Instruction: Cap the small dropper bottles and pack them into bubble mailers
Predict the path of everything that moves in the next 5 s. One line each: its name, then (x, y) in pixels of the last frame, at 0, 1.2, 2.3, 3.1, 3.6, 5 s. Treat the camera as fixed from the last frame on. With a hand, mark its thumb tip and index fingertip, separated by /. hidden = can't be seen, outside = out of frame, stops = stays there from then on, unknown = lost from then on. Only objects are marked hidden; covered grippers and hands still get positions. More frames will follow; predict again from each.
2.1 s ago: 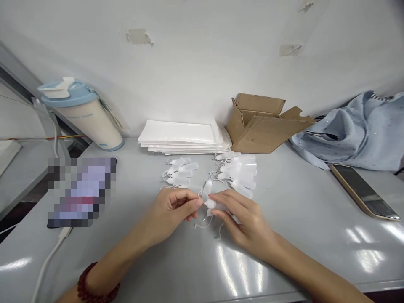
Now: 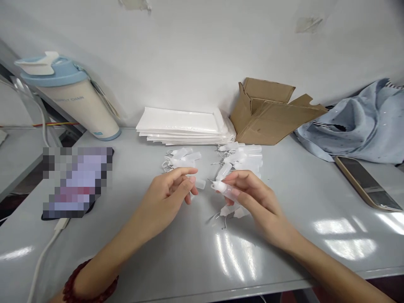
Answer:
small translucent dropper bottle: (226, 189) (229, 192) (228, 195) (226, 197) (222, 194) (223, 197)
left hand: (195, 177)/(198, 172) (198, 177)/(201, 171) (204, 187)/(208, 194) (204, 188)/(208, 193) (205, 190)/(209, 195) (207, 196)/(210, 209)
right hand: (233, 188)/(226, 185) (236, 190)/(229, 189) (233, 195)/(225, 193) (230, 199)/(222, 196) (228, 200)/(216, 197) (225, 202)/(216, 196)

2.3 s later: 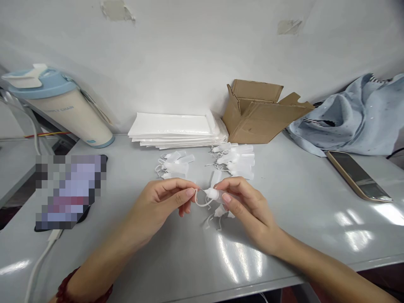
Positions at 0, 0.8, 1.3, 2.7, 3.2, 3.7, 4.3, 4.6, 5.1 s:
small translucent dropper bottle: (219, 195) (218, 197) (214, 195) (215, 198) (215, 198) (181, 169) (179, 172) (178, 169) hidden
small translucent dropper bottle: (216, 178) (216, 178) (216, 178) (216, 178) (216, 178) (216, 178) (216, 186) (214, 185) (215, 180)
left hand: (196, 189)/(200, 196) (196, 190)/(201, 195) (197, 192)/(202, 197) (199, 197)/(203, 210) (201, 198)/(206, 199) (173, 172)/(175, 178) (167, 171)/(166, 172) (173, 172)/(172, 166) (181, 176)/(187, 181)
right hand: (224, 195)/(216, 193) (221, 199)/(214, 197) (220, 201)/(208, 198) (217, 203)/(208, 197) (219, 203)/(210, 195) (223, 188)/(213, 177) (235, 192)/(210, 183) (232, 192)/(209, 181) (234, 185)/(213, 173)

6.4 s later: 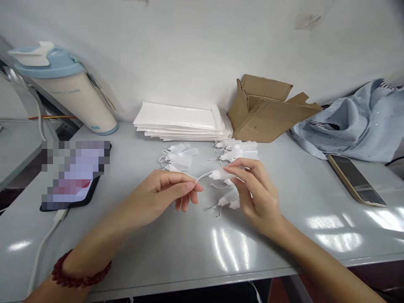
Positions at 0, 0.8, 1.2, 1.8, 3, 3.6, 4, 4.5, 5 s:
small translucent dropper bottle: (223, 175) (223, 178) (223, 179) (221, 182) (218, 186) (218, 184) (219, 186) (219, 187) (191, 170)
left hand: (196, 182)/(203, 193) (199, 179)/(200, 192) (200, 180)/(200, 193) (199, 183)/(201, 192) (203, 186)/(201, 199) (203, 182)/(203, 197) (204, 185)/(204, 200) (204, 186)/(204, 202) (175, 163)/(171, 177)
right hand: (242, 178)/(223, 170) (238, 183)/(226, 173) (237, 182)/(225, 172) (237, 184)/(220, 179) (235, 192)/(213, 185) (236, 188)/(216, 181) (235, 191)/(216, 183) (236, 193)/(220, 185) (237, 185)/(230, 175)

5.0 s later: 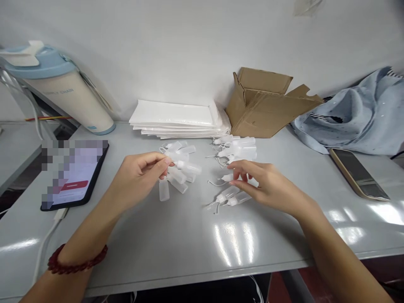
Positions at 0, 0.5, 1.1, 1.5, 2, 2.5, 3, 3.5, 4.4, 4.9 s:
small translucent dropper bottle: (227, 194) (226, 194) (224, 187) (224, 186) (223, 192) (223, 192) (222, 195) (222, 195) (215, 186) (217, 188)
left hand: (171, 161)/(167, 176) (165, 161)/(166, 162) (201, 187)/(200, 183) (200, 187)/(198, 187) (204, 191)/(202, 200) (204, 191)/(202, 199) (203, 192)/(202, 201) (202, 193)/(203, 202) (197, 183)/(196, 191) (198, 187)/(198, 197)
right hand: (235, 182)/(228, 172) (225, 198)/(222, 194) (221, 191)/(218, 186) (222, 190)/(217, 186) (221, 194)/(213, 194) (221, 193)/(215, 195) (220, 196)/(215, 196) (219, 196)/(213, 196) (219, 193)/(211, 186) (219, 192)/(210, 187)

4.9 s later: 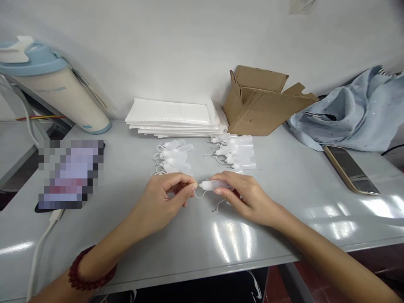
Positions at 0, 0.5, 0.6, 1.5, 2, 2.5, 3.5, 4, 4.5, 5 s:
small translucent dropper bottle: (214, 185) (213, 189) (213, 187) (212, 187) (215, 186) (214, 194) (177, 157) (184, 176) (201, 197) (201, 197)
small translucent dropper bottle: hidden hidden hidden hidden hidden hidden (240, 198) (227, 187) (222, 190) (223, 190)
left hand: (196, 185)/(196, 195) (195, 181)/(196, 195) (190, 175)/(196, 189) (196, 185)/(192, 202) (195, 184)/(192, 201) (198, 194)/(195, 210) (161, 151)/(155, 173) (177, 166)/(169, 187) (196, 185)/(195, 189) (199, 191)/(199, 195)
right hand: (217, 190)/(208, 184) (215, 193)/(207, 187) (216, 192)/(207, 187) (215, 192)/(205, 186) (219, 192)/(209, 184) (217, 200)/(208, 197) (242, 199)/(234, 197) (227, 195)/(221, 190) (220, 198)/(213, 193) (224, 193)/(213, 192)

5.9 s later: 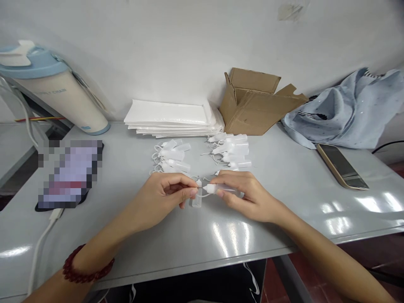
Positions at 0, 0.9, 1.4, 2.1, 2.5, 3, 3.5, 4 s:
small translucent dropper bottle: (219, 189) (216, 193) (215, 192) (217, 196) (219, 193) (218, 198) (218, 202) (196, 174)
left hand: (198, 190)/(199, 195) (199, 193)/(201, 202) (200, 194)/(202, 191) (198, 196)/(198, 205) (200, 196)/(200, 199) (201, 198)/(200, 207) (199, 204)/(200, 215) (184, 185)/(178, 196)
right hand: (218, 191)/(209, 194) (214, 196)/(206, 198) (212, 193)/(204, 197) (212, 196)/(206, 202) (214, 192)/(208, 199) (213, 196)/(209, 206) (213, 201)/(209, 212) (223, 175)/(219, 167)

